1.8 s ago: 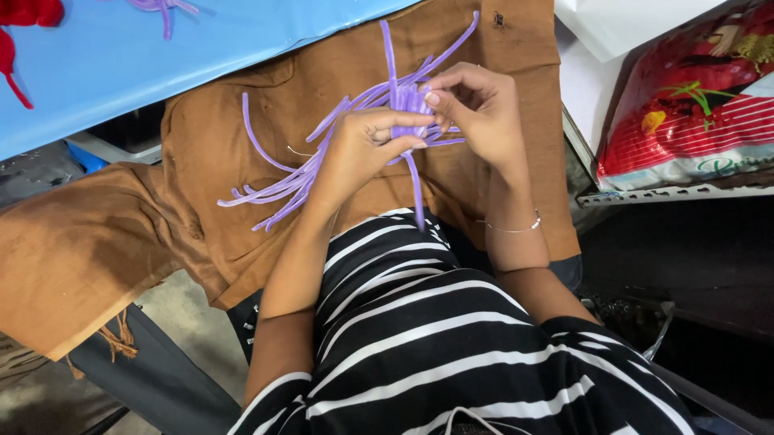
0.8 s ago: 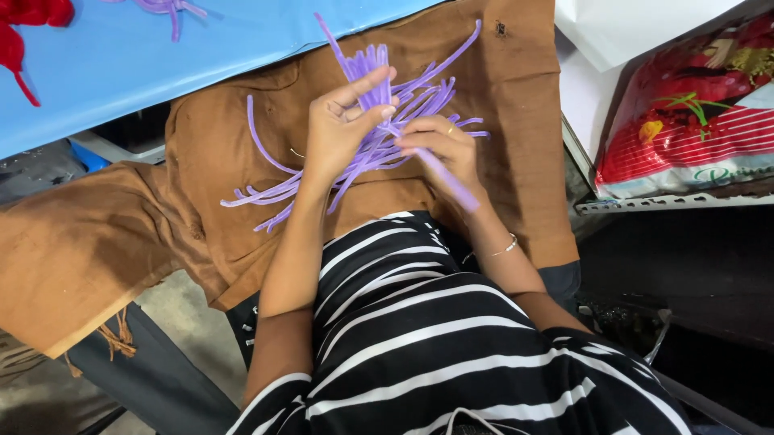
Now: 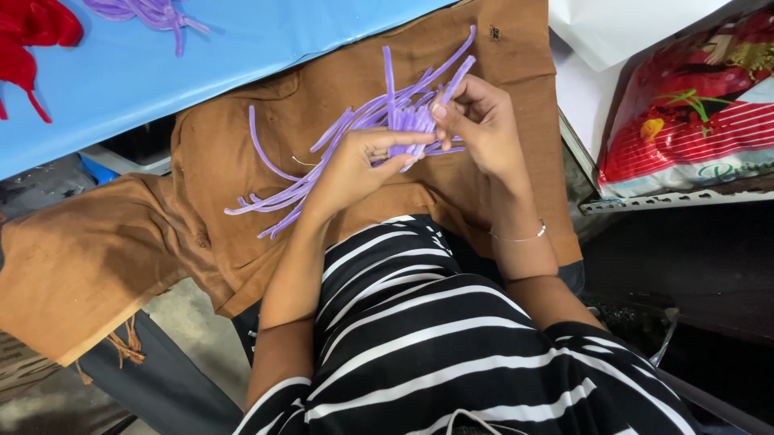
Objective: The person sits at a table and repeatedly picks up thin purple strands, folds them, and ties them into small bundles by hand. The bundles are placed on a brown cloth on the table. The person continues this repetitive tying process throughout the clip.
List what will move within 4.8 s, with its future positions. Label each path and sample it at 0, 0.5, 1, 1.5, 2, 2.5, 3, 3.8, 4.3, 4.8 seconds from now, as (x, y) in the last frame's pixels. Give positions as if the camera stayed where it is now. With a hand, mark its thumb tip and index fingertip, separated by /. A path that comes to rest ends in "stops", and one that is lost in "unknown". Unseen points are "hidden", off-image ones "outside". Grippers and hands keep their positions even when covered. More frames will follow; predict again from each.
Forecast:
purple pipe cleaner bundle: (411, 129) (415, 141) (427, 174) (422, 189) (415, 138) (412, 132) (418, 150) (425, 162) (435, 180) (415, 143)
left hand: (415, 154)/(433, 134) (421, 168)/(437, 139) (426, 207)/(450, 170) (423, 219)/(452, 179) (421, 156)/(432, 136) (424, 154)/(430, 137) (428, 169)/(439, 141) (431, 172)/(446, 156) (440, 204)/(459, 179) (420, 167)/(428, 134)
right hand: (432, 109)/(436, 110) (438, 123)/(439, 108) (445, 169)/(407, 125) (439, 179)/(420, 157) (443, 108)/(446, 96) (435, 103)/(447, 97) (442, 134)/(431, 118) (416, 135)/(405, 118) (431, 112)/(436, 107) (440, 134)/(431, 103)

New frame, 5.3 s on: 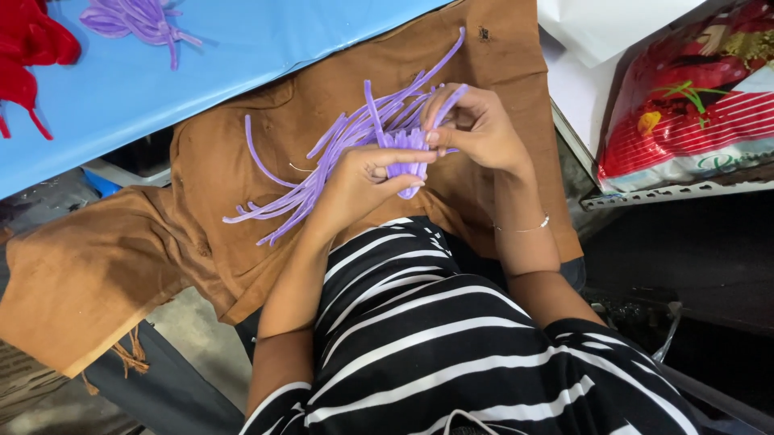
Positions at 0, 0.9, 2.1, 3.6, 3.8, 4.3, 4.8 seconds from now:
purple pipe cleaner bundle: (405, 158) (425, 195) (403, 149) (363, 121) (376, 132) (374, 169) (355, 130)
left hand: (427, 183)/(436, 151) (435, 210)/(455, 194) (417, 140)/(408, 133) (384, 115)/(380, 100) (389, 129)/(390, 109) (399, 175)/(405, 164) (378, 125)/(385, 115)
right hand: (422, 137)/(425, 124) (440, 181)/(413, 163) (417, 130)/(421, 126) (380, 125)/(387, 127) (398, 136)/(406, 139) (394, 154)/(395, 155) (375, 134)/(365, 143)

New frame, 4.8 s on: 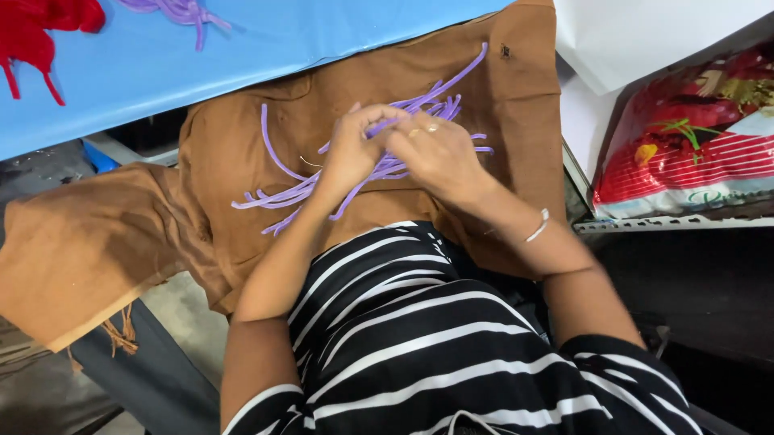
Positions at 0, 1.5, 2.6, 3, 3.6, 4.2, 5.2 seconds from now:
purple pipe cleaner bundle: (381, 128) (396, 142) (409, 142) (402, 156) (401, 148) (401, 186) (401, 131)
left hand: (402, 127)/(410, 117) (423, 139)/(426, 131) (423, 141)/(431, 135) (419, 159)/(412, 128) (419, 148)/(407, 127) (418, 173)/(435, 148) (428, 144)/(415, 88)
right hand: (402, 134)/(391, 142) (430, 125)/(440, 106) (435, 144)/(430, 136) (426, 153)/(424, 147) (424, 150)/(423, 129) (427, 165)/(420, 165) (423, 143)/(433, 142)

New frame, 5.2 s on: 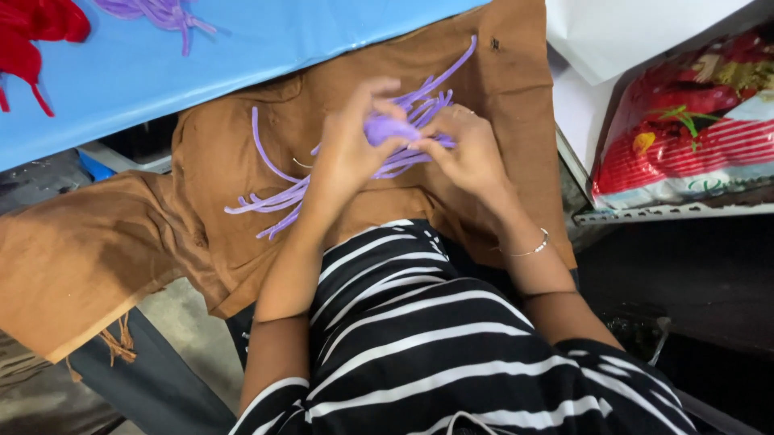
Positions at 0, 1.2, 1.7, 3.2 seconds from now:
purple pipe cleaner bundle: (389, 130) (406, 130) (400, 118) (376, 133)
left hand: (417, 143)/(401, 87) (403, 121)/(415, 93) (409, 137)/(419, 122) (397, 145)/(401, 140)
right hand: (412, 142)/(423, 141) (411, 113)/(418, 102) (399, 111)/(394, 81) (379, 111)/(369, 112)

